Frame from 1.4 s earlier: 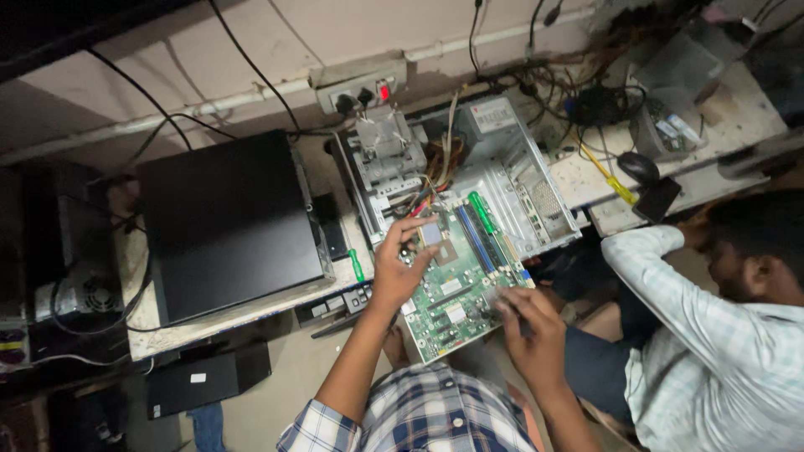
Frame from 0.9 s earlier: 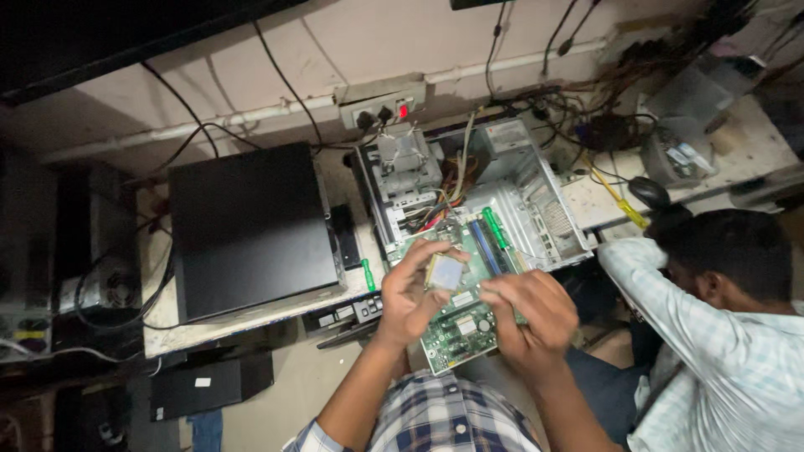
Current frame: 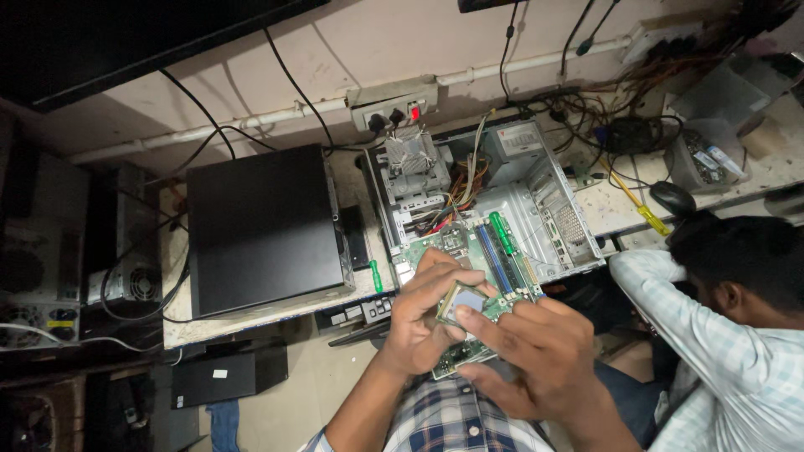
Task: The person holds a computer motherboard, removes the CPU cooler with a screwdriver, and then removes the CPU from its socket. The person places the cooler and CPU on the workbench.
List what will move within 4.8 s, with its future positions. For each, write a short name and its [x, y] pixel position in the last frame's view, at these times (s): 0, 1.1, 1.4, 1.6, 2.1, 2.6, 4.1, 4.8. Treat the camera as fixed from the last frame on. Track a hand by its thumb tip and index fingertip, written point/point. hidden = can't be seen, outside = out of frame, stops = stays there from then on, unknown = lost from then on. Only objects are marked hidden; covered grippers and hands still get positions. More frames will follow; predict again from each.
square CPU chip with grey thermal paste: [462, 305] [479, 323] [468, 319] [471, 324] [475, 329] [470, 346] [489, 211] [495, 231]
flat metal tweezers: hidden [555, 351] [561, 351] [556, 354] [561, 347] [569, 382] [598, 254] [641, 278]
left hand: [469, 332]/[482, 274] [495, 351]/[489, 296] [483, 356]/[481, 288] [483, 364]/[481, 297] [494, 335]/[482, 306] [484, 385]/[485, 323] [519, 246]/[505, 179] [521, 273]/[513, 193]
right hand: [459, 370]/[465, 308] [483, 325]/[502, 282] [507, 325]/[496, 279] [490, 339]/[494, 284] [473, 339]/[494, 297] [496, 377]/[503, 313] [510, 230]/[517, 161] [545, 254]/[533, 184]

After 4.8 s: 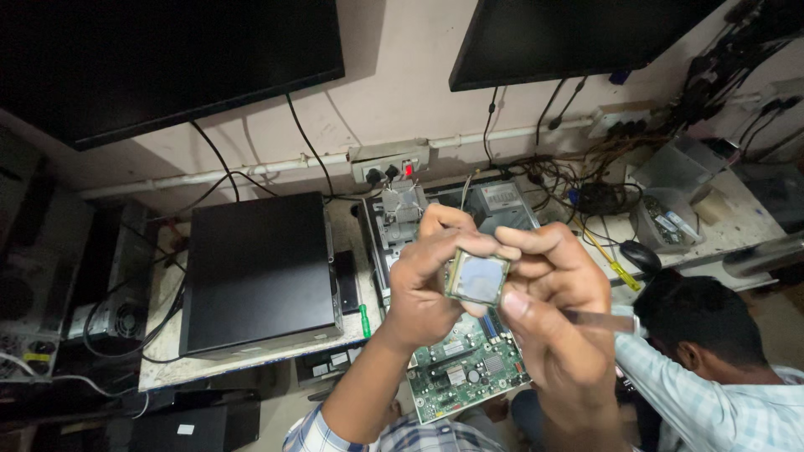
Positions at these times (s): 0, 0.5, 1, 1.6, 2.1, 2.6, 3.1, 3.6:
square CPU chip with grey thermal paste: [479, 279] [499, 299] [489, 312] [499, 319] [502, 315] [477, 305] [468, 300] [477, 312]
flat metal tweezers: [595, 320] [607, 321] [588, 341] [599, 355] [609, 329] [556, 347] [510, 316] [509, 304]
left hand: [500, 315]/[493, 248] [497, 295]/[511, 273] [514, 320]/[499, 281] [490, 320]/[516, 292] [511, 310]/[510, 282] [499, 328]/[492, 273] [484, 333]/[479, 256] [504, 343]/[492, 276]
right hand: [519, 298]/[509, 241] [501, 312]/[527, 265] [477, 347]/[517, 273] [501, 343]/[529, 283] [530, 324]/[533, 277] [506, 326]/[528, 264] [513, 321]/[533, 297] [532, 343]/[525, 317]

